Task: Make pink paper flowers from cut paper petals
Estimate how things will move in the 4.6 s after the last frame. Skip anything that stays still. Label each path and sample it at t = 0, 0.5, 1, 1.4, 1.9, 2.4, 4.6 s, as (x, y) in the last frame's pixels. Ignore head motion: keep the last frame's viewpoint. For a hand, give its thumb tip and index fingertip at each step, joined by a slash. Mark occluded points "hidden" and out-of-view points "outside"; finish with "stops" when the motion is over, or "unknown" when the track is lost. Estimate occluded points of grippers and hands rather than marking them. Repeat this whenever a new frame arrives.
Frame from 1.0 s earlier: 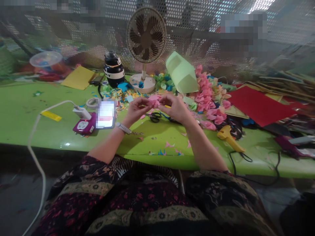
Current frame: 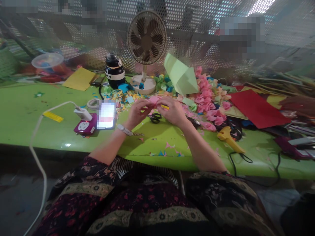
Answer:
pink paper flower: (154, 102) (152, 100) (152, 101) (154, 102) (202, 90) hidden hidden
left hand: (153, 108)/(154, 106) (147, 101)/(146, 98) (150, 104)/(148, 106) (150, 104)/(148, 106) (148, 103)/(146, 106) (136, 92)/(136, 97) (139, 94)/(138, 100)
right hand: (157, 107)/(154, 107) (158, 103)/(154, 102) (159, 102)/(158, 98) (160, 103)/(157, 105) (200, 96)/(199, 97) (189, 95)/(189, 93) unknown

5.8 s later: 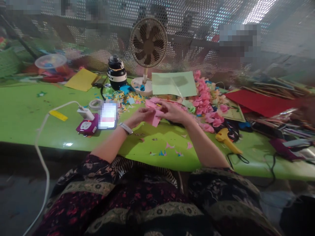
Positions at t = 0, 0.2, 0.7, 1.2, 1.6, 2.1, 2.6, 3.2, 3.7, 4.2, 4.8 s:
pink paper piece: (154, 116) (153, 113) (154, 110) (156, 113) (156, 113) (155, 113) (155, 112) (156, 113) (156, 112) (165, 103) (156, 109)
left hand: (157, 111)/(155, 113) (153, 106)/(152, 107) (154, 104)/(158, 107) (158, 117)/(158, 110) (158, 117)/(158, 109) (158, 117)/(159, 109) (159, 117)/(159, 108) (159, 117)/(156, 108) (157, 118)/(157, 108) (153, 110)/(151, 103) (154, 108)/(151, 111)
right hand: (158, 115)/(154, 103) (162, 115)/(152, 108) (159, 108)/(159, 112) (158, 110)/(162, 113) (158, 110)/(162, 113) (157, 110)/(162, 113) (159, 109)/(162, 113) (155, 114)/(159, 119) (159, 112)/(166, 119) (168, 103)/(170, 111) (160, 115)/(157, 108)

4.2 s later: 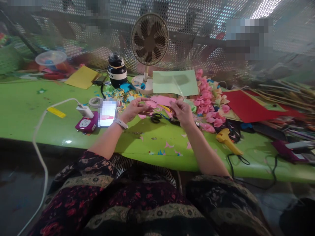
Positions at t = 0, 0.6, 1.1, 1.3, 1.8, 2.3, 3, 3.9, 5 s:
pink paper piece: (165, 102) (156, 108) (158, 110) (157, 110) (157, 109) (159, 111) (158, 115) (158, 118) (142, 97)
left hand: (152, 109)/(151, 102) (154, 107)/(151, 110) (158, 113)/(157, 115) (158, 112)/(158, 114) (159, 112)/(160, 114) (159, 112)/(160, 114) (161, 118)/(158, 121) (158, 118)/(156, 119) (144, 95)/(141, 99)
right hand: (168, 102)/(170, 111) (160, 114)/(157, 107) (157, 114)/(156, 114) (158, 110)/(159, 112) (158, 110)/(162, 111) (162, 108)/(164, 111) (160, 110)/(164, 117) (156, 115)/(161, 120) (176, 101)/(180, 102)

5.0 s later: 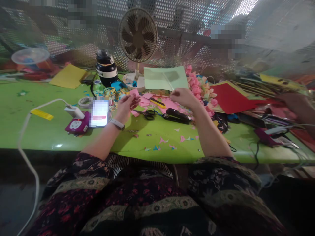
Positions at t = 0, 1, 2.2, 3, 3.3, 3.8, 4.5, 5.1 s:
pink paper piece: (134, 94) (132, 92) (142, 98) stops
black-handled scissors: (148, 115) (147, 110) (151, 107) (152, 106) (153, 106) stops
left hand: (136, 92)/(134, 96) (132, 90)/(132, 94) (147, 97)/(144, 101) (144, 95)/(143, 100) stops
right hand: (168, 97)/(171, 98) (150, 114)/(153, 114) (148, 113)/(154, 112) (149, 111)/(156, 113) stops

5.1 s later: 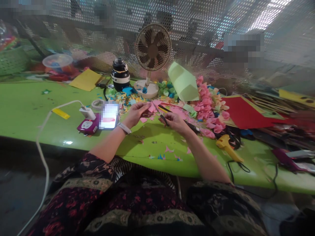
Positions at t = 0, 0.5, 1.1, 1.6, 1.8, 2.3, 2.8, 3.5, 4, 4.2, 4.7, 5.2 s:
pink paper piece: (152, 107) (148, 104) (145, 105) (146, 105) (147, 105) (153, 108) (156, 121) (161, 139) (161, 139) (161, 139) (162, 135) (160, 132)
black-handled scissors: (161, 116) (162, 115) (155, 120) (155, 122) (155, 124) (153, 120) stops
left hand: (153, 104)/(150, 108) (147, 99)/(147, 104) (150, 106)/(146, 101) (150, 106)/(146, 102) (150, 107)/(147, 104) (156, 111)/(154, 110) (154, 122)/(155, 117) (151, 117)/(147, 119) (150, 111)/(149, 113) (154, 114)/(153, 116) (163, 145)/(161, 132) (164, 146)/(159, 134)
right hand: (157, 119)/(163, 122) (157, 118)/(165, 121) (155, 124)/(159, 126) (157, 122)/(157, 121) (155, 121)/(156, 121) (157, 113)/(158, 114) (153, 121)/(157, 123) (158, 106)/(158, 103) (159, 101)/(158, 102) (160, 106)/(157, 108) (169, 115)/(165, 114) (165, 118)/(161, 117)

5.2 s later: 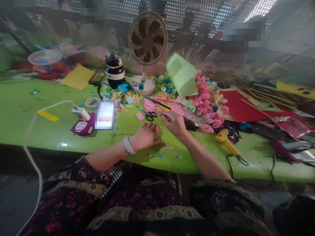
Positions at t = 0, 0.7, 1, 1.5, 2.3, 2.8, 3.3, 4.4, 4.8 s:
pink paper piece: (158, 130) (155, 126) (155, 125) (152, 124) (158, 115) stops
thin dark pen: (166, 117) (166, 119) (166, 119) (166, 119) (167, 119) (167, 119) (167, 119) (162, 121) (162, 122)
left hand: (163, 144)/(157, 132) (160, 140)/(156, 130) (159, 140)/(154, 129) (158, 136)/(152, 126) (161, 117)/(161, 115) (161, 116)/(161, 115) (160, 116)/(160, 116) (158, 113)/(157, 101) (161, 115)/(159, 101)
right hand: (163, 115)/(158, 114) (161, 117)/(157, 116) (161, 117)/(157, 116) (161, 117)/(158, 116) (162, 118)/(159, 116) (161, 117)/(161, 120) (161, 117)/(161, 120) (160, 117)/(159, 123) (159, 118)/(157, 124)

